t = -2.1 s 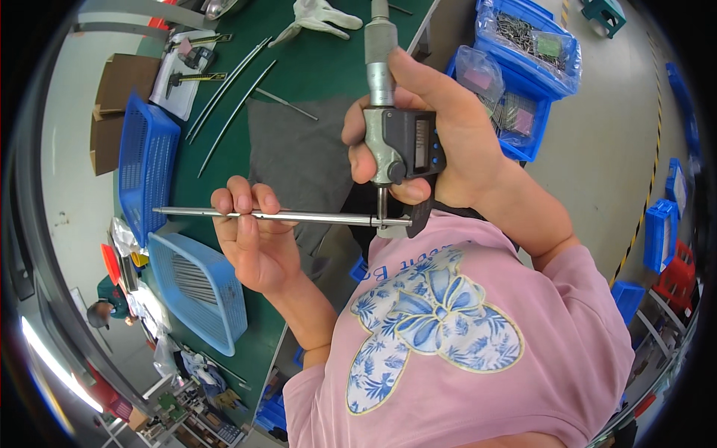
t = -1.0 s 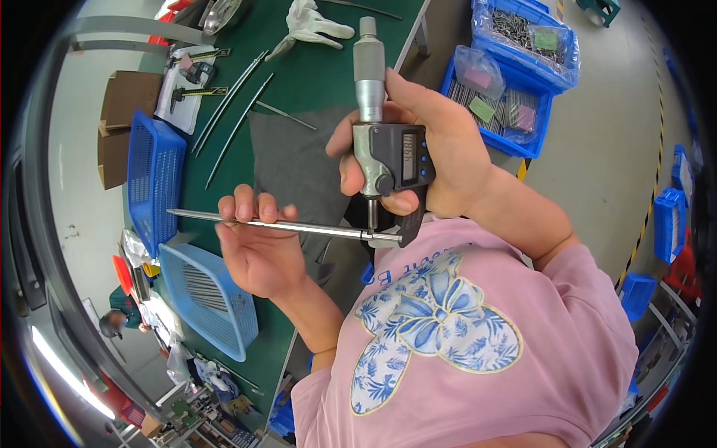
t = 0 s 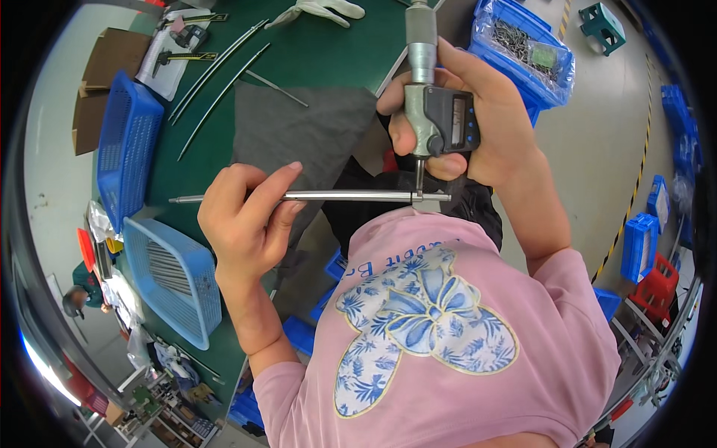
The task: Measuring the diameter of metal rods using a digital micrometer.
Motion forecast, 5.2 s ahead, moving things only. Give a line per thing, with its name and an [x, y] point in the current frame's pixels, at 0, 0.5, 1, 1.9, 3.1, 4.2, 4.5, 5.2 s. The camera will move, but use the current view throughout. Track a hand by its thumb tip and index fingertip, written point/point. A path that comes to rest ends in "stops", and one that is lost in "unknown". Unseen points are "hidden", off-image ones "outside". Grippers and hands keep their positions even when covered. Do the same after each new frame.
digital micrometer: [437, 114] [433, 123] [430, 127] [425, 127] [417, 137] [403, 133] [457, 112] [511, 129]
steel rod with collar: [314, 196] [307, 200] [304, 203] [303, 202] [302, 208] [291, 211] [130, 141] hidden
left hand: [310, 200]/[293, 168] [304, 204]/[290, 170] [304, 208]/[288, 172] [302, 207]/[289, 171] [293, 215]/[283, 172] [287, 217]/[273, 175] [124, 159]/[121, 150] [139, 108]/[141, 103]
right hand: [444, 42]/[385, 106] [441, 45]/[384, 114] [440, 40]/[381, 121] [435, 46]/[379, 121] [424, 49]/[365, 140] [412, 51]/[364, 127] [481, 61]/[431, 89] [536, 102]/[499, 98]

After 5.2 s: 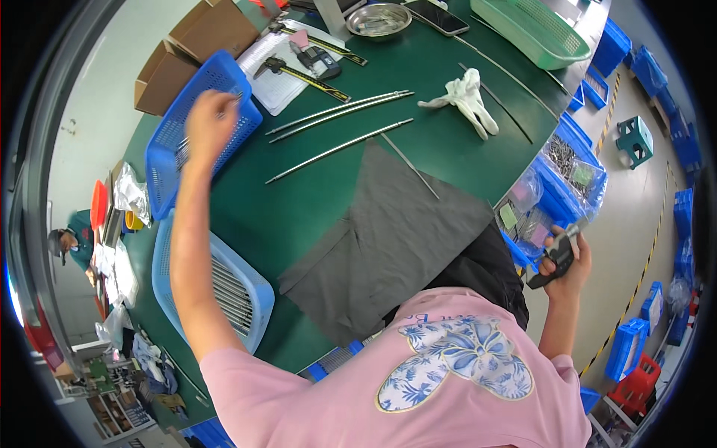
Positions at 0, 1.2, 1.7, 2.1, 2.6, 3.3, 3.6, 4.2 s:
digital micrometer: [559, 251] [558, 267] [545, 267] [546, 268] [546, 269] [538, 268] [545, 272] [546, 246]
steel rod with collar: [337, 148] [436, 276] [434, 276] [435, 276] [431, 279] [430, 285] [431, 286] [384, 291]
left hand: [234, 105]/[236, 101] [463, 292]/[485, 286] [463, 297]/[484, 290] [461, 297]/[482, 289] [458, 299]/[480, 291] [454, 301]/[479, 290] [455, 304]/[480, 293] [437, 328]/[442, 276]
right hand: [582, 233]/[557, 225] [586, 219]/[542, 249] [573, 212]/[523, 245] unknown

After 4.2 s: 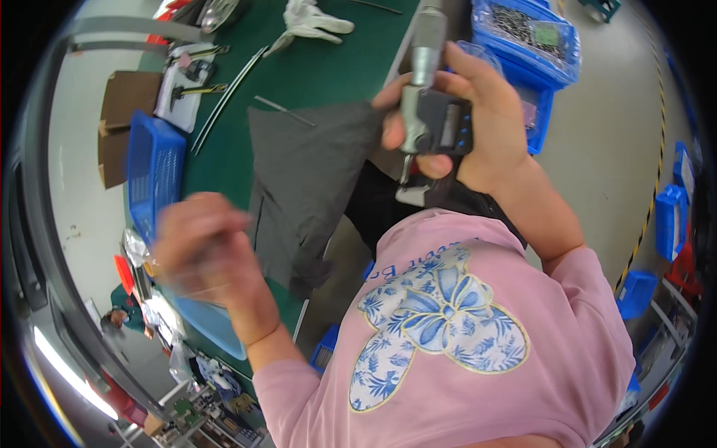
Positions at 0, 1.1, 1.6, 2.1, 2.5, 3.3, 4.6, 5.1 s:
digital micrometer: [432, 115] [394, 146] [402, 146] [405, 147] [404, 149] [399, 150] [409, 143] [409, 144]
steel rod with collar: [207, 252] [270, 218] [276, 214] [277, 214] [278, 214] [276, 219] [291, 200] [296, 200]
left hand: [214, 275]/[199, 229] [141, 220]/[159, 231] [147, 211]/[161, 224] [148, 212]/[162, 223] [149, 208]/[163, 221] [148, 209]/[160, 223] [249, 194]/[248, 173] [257, 192]/[253, 174]
right hand: [448, 47]/[382, 105] [402, 69]/[347, 138] [410, 66]/[352, 137] [415, 67]/[356, 137] [413, 63]/[357, 137] [409, 70]/[351, 142] [422, 54]/[351, 129] [425, 54]/[363, 137]

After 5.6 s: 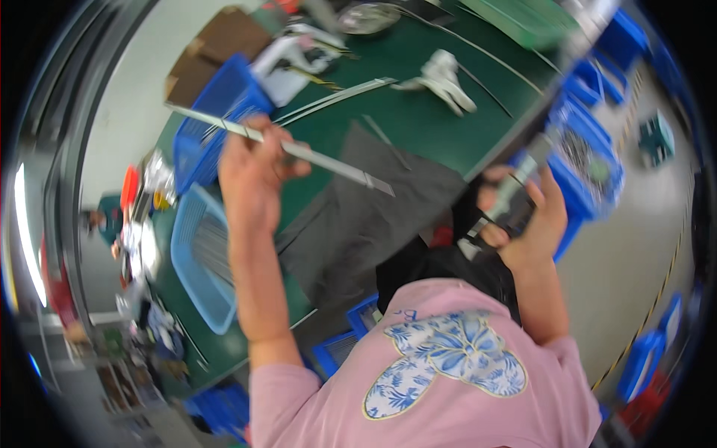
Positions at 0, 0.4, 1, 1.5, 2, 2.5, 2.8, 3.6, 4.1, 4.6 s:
digital micrometer: [510, 204] [558, 241] [550, 231] [560, 241] [548, 234] [524, 236] [518, 241] [510, 241] [507, 243] [506, 247]
steel rod with collar: [282, 144] [211, 115] hidden hidden hidden hidden hidden hidden hidden hidden
steel rod with collar: [334, 100] [334, 100] [334, 100] [331, 99] [337, 101] [403, 243] [407, 245] [409, 249] stops
left hand: [269, 132]/[268, 120] [198, 135]/[203, 131] [287, 110]/[286, 104] [354, 92]/[355, 89] [357, 98]/[370, 77] [411, 257]/[453, 248] [420, 263]/[453, 255] [407, 268]/[451, 255] [407, 269]/[449, 258] [405, 273]/[445, 260]
right hand: [547, 165]/[493, 172] [585, 218]/[556, 207] [572, 213]/[545, 202] [584, 231]/[559, 213] [583, 212]/[543, 202] [561, 183]/[499, 209] [549, 185]/[487, 213] [546, 181]/[479, 220] [542, 186]/[477, 222] [545, 186]/[474, 226]

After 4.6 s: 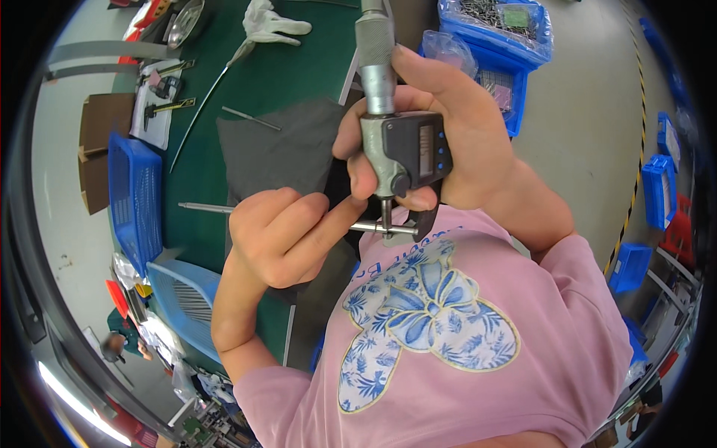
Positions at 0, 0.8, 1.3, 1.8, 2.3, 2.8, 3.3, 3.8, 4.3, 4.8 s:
digital micrometer: [400, 148] [348, 54] [297, 39] [297, 39] hidden hidden hidden hidden hidden hidden
steel rod with collar: [298, 218] [291, 195] [299, 197] [296, 198] [298, 196] [298, 195] [299, 193] [302, 195] [301, 197] [301, 202]
thin flat file: [252, 119] [252, 119] [247, 121] [274, 89] [332, 141] [321, 139] [322, 137] [328, 143] [383, 166] [399, 161]
left hand: [321, 234]/[350, 199] [324, 184]/[332, 163] [327, 168]/[322, 153] [323, 170]/[317, 158] [320, 168]/[316, 155] [324, 169]/[316, 160] [322, 165]/[315, 162] [318, 164]/[314, 162] [319, 168]/[312, 168] [330, 170]/[316, 161]
right hand: [407, 43]/[343, 146] [311, 37]/[318, 48] [261, 103]/[269, 93] [323, 81]/[323, 79] [365, 159]/[365, 160] [356, 155]/[358, 158] [355, 156]/[362, 162] [358, 161]/[366, 168] [400, 186]/[402, 189] [409, 193]/[403, 138]

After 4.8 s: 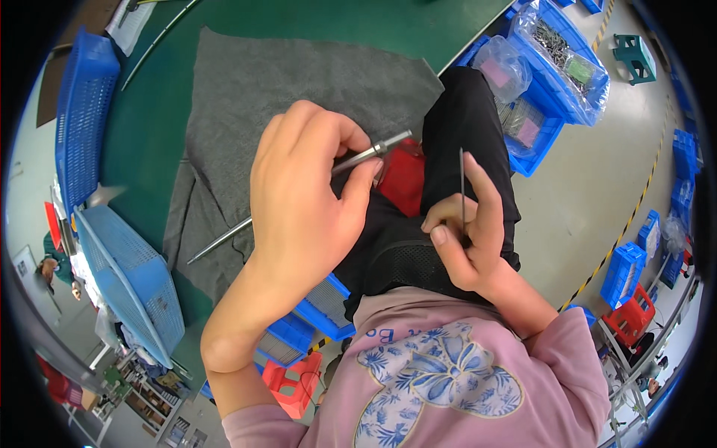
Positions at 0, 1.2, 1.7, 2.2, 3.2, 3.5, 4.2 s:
thin flat file: [463, 193] [404, 163] [389, 143] [373, 115] [384, 79] [390, 60] hidden
left hand: [360, 163]/[350, 146] [359, 147]/[362, 135] [365, 152]/[363, 144] [362, 149]/[361, 140] [365, 149]/[364, 143] [360, 157]/[362, 151] [320, 152]/[292, 135]
right hand: [445, 228]/[470, 159] [436, 206]/[415, 164] [423, 203]/[401, 151] [422, 194]/[394, 135] [498, 166]/[490, 108] [445, 69]/[435, 42] [306, 120]/[319, 111]

